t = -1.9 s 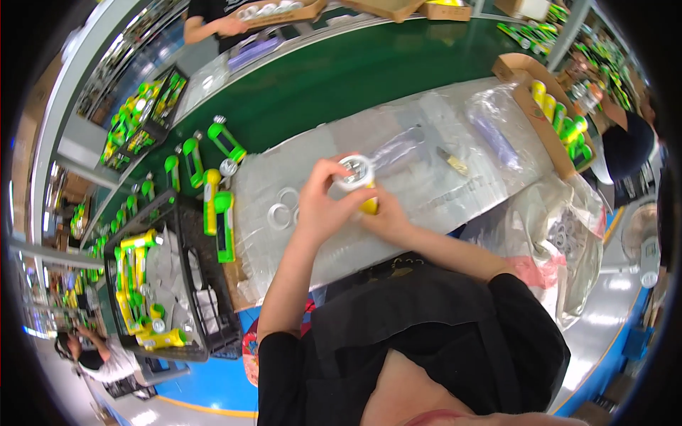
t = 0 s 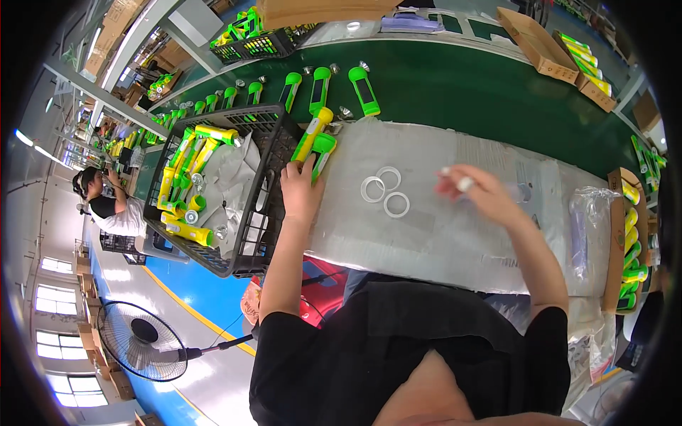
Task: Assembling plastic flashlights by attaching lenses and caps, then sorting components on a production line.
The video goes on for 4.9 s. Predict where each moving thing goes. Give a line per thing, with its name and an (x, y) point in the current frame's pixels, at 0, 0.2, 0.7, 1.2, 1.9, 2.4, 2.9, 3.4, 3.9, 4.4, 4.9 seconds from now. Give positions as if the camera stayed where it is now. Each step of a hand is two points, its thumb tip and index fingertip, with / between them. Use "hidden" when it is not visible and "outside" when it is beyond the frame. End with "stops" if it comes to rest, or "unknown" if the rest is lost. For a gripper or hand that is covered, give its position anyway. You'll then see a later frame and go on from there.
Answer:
green and yellow flashlight: (319, 158) (349, 164) (425, 256) (443, 267) (473, 258) (446, 264) (437, 214) (443, 215) (457, 226) (458, 232) (455, 233)
white plastic ring: (372, 190) (372, 190) (372, 190) (372, 190) (372, 190) (372, 190) (368, 189) (426, 186) (457, 196) (466, 199) (466, 194)
left hand: (319, 178)/(311, 155) (350, 187)/(339, 159) (430, 196)/(444, 185) (447, 246)/(463, 219) (450, 203)/(457, 178) (438, 235)/(455, 222) (379, 197)/(375, 165) (430, 217)/(431, 191) (445, 225)/(455, 191) (463, 222)/(464, 196) (464, 218)/(466, 193)
right hand: (455, 175)/(440, 173) (372, 170)/(369, 171) (414, 250)/(411, 226) (430, 237)/(425, 217) (473, 229)/(462, 214) (439, 235)/(431, 219) (426, 202)/(427, 179) (426, 206)/(426, 177) (462, 210)/(469, 179) (466, 221)/(480, 197) (464, 210)/(487, 188)

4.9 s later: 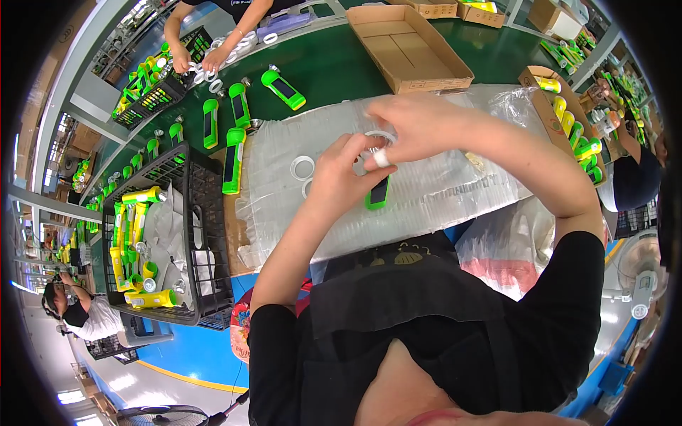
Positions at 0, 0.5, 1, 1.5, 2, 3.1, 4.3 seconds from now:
green and yellow flashlight: (377, 179) (367, 170) (507, 91) (554, 88) stops
green and yellow flashlight: (282, 89) (282, 89) (282, 89) (294, 76) (375, 133) (410, 186) (324, 182)
white plastic ring: (377, 145) (356, 151) (516, 63) hidden hidden hidden hidden
left hand: (387, 168)/(377, 144) (373, 159)/(352, 142) (341, 83)/(328, 62) (307, 94)/(298, 85) (366, 177)/(362, 152) (371, 162)/(361, 136) (342, 191)/(308, 164)
right hand: (382, 159)/(396, 131) (347, 202)/(359, 177) (501, 87)/(495, 94) (515, 59)/(512, 52) (364, 125)/(355, 125) (410, 162)/(395, 154) (368, 169)/(355, 151)

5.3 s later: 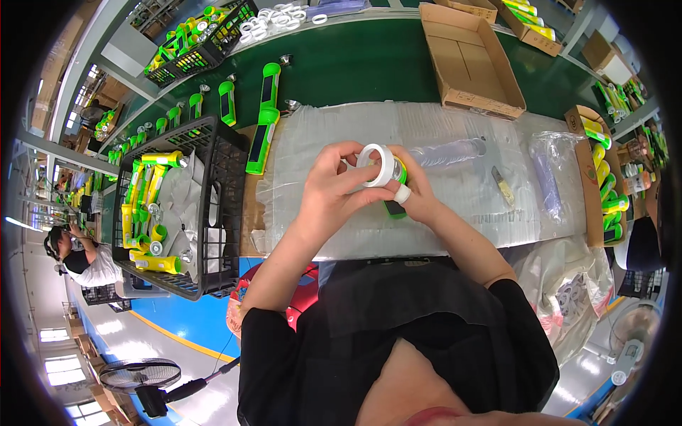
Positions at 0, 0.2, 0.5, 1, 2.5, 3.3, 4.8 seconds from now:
green and yellow flashlight: (393, 186) (394, 190) (401, 192) (405, 196) (409, 196) (412, 200) (602, 151)
green and yellow flashlight: (262, 141) (262, 141) (262, 141) (262, 141) (262, 141) (262, 141) (375, 189)
white plastic ring: (375, 165) (378, 167) (406, 163) (420, 164) (429, 159) (389, 170) hidden
left hand: (386, 198)/(381, 168) (387, 197)/(384, 165) (405, 194)/(404, 162) (424, 188)/(419, 163) (431, 183)/(430, 161) (410, 173)/(396, 161) (355, 191)/(347, 174)
right hand: (378, 186)/(375, 152) (389, 179)/(381, 139) (419, 179)/(405, 144) (431, 187)/(428, 160) (425, 172)/(446, 145) (383, 217)/(394, 204) (358, 172)/(362, 156)

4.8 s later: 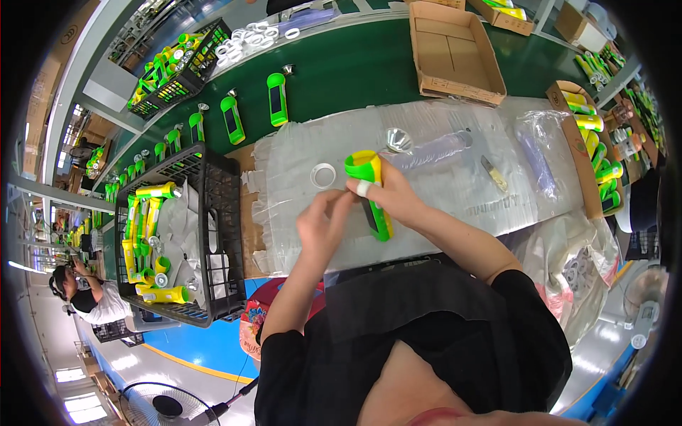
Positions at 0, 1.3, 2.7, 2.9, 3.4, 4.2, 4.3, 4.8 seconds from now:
green and yellow flashlight: (370, 195) (432, 225) (381, 193) (382, 192) (384, 193) (401, 197) stops
white plastic ring: (324, 176) (324, 176) (321, 172) (353, 163) (367, 169) (413, 171) (414, 168) (406, 160)
left hand: (350, 200)/(340, 184) (396, 176)/(387, 148) (331, 178)/(321, 151) (358, 180)/(342, 160) (374, 195)/(371, 169) (419, 196)/(410, 172) (419, 193)/(412, 170) (418, 183)/(409, 161)
right hand: (350, 181)/(352, 164) (433, 195)/(419, 181) (368, 181)/(360, 160) (369, 178)/(360, 158) (383, 176)/(375, 141) (427, 184)/(422, 165) (415, 186)/(424, 158) (401, 175)/(424, 146)

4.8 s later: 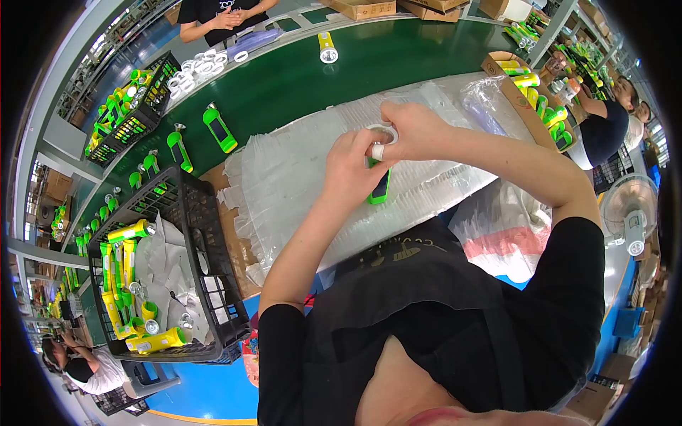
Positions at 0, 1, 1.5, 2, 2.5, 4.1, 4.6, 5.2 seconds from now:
green and yellow flashlight: (378, 174) (380, 175) (381, 174) (376, 206) (444, 168) (537, 93) stops
white plastic ring: (380, 135) (380, 138) (379, 140) (359, 173) (407, 145) (552, 94) stops
shallow cardboard tray: outside outside outside outside outside (493, 37) (568, 250) (496, 260)
left hand: (393, 157)/(382, 139) (397, 164)/(385, 142) (393, 162)/(382, 140) (386, 172)/(375, 156) (446, 145)/(451, 129) (464, 52)/(462, 48) (514, 163)/(519, 169) (552, 229)/(550, 227)
right hand: (378, 151)/(390, 124) (386, 152)/(401, 127) (375, 150)/(389, 121) (368, 234)/(363, 223) (417, 199)/(412, 187) (558, 241)/(560, 241) (572, 323)/(570, 304) (488, 339)/(496, 331)

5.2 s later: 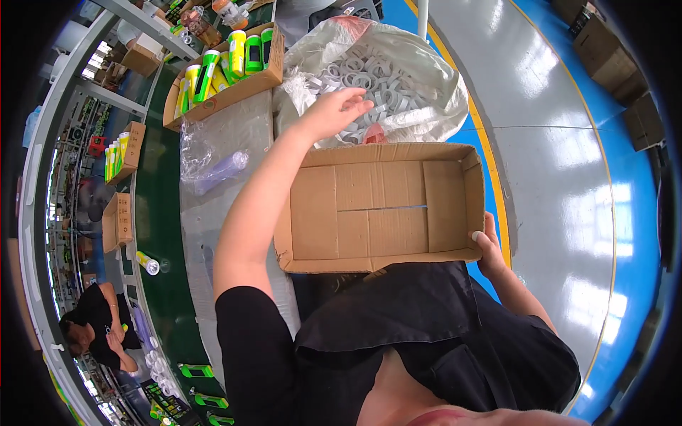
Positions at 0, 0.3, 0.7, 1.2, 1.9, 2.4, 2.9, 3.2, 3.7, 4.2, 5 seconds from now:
shallow cardboard tray: (379, 208) (404, 205) (432, 217) (422, 215) (379, 220) stops
handful of white plastic rings: hidden hidden hidden hidden hidden hidden (373, 135) (372, 136) (363, 161) (380, 200) (380, 200)
left hand: (367, 106)/(368, 103) (384, 131)/(391, 134) (379, 165)/(380, 167) (355, 151)/(357, 168) (346, 178)/(344, 173) (357, 153)/(345, 126) (358, 149)/(356, 117) (356, 142)/(362, 117) (358, 182)/(354, 148) (364, 155)/(351, 129) (366, 164)/(355, 127)
right hand: (476, 234)/(477, 210) (508, 231)/(505, 201) (536, 240)/(534, 211) (518, 219)/(513, 196) (468, 216)/(465, 200) (435, 157)/(444, 129) (401, 131)/(375, 100) (395, 131)/(374, 101) (388, 163)/(360, 132) (406, 126)/(393, 99) (395, 143)/(380, 124)

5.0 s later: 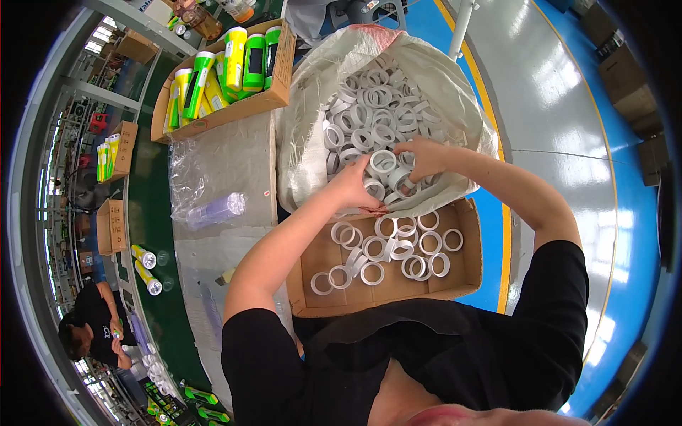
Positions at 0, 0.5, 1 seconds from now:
handful of white plastic rings: (388, 174) (377, 194) (382, 246)
left hand: (376, 202)/(367, 154) (370, 228)/(370, 181) (369, 196)/(359, 161)
right hand: (411, 184)/(395, 154) (395, 218)/(383, 194) (391, 158)/(392, 126)

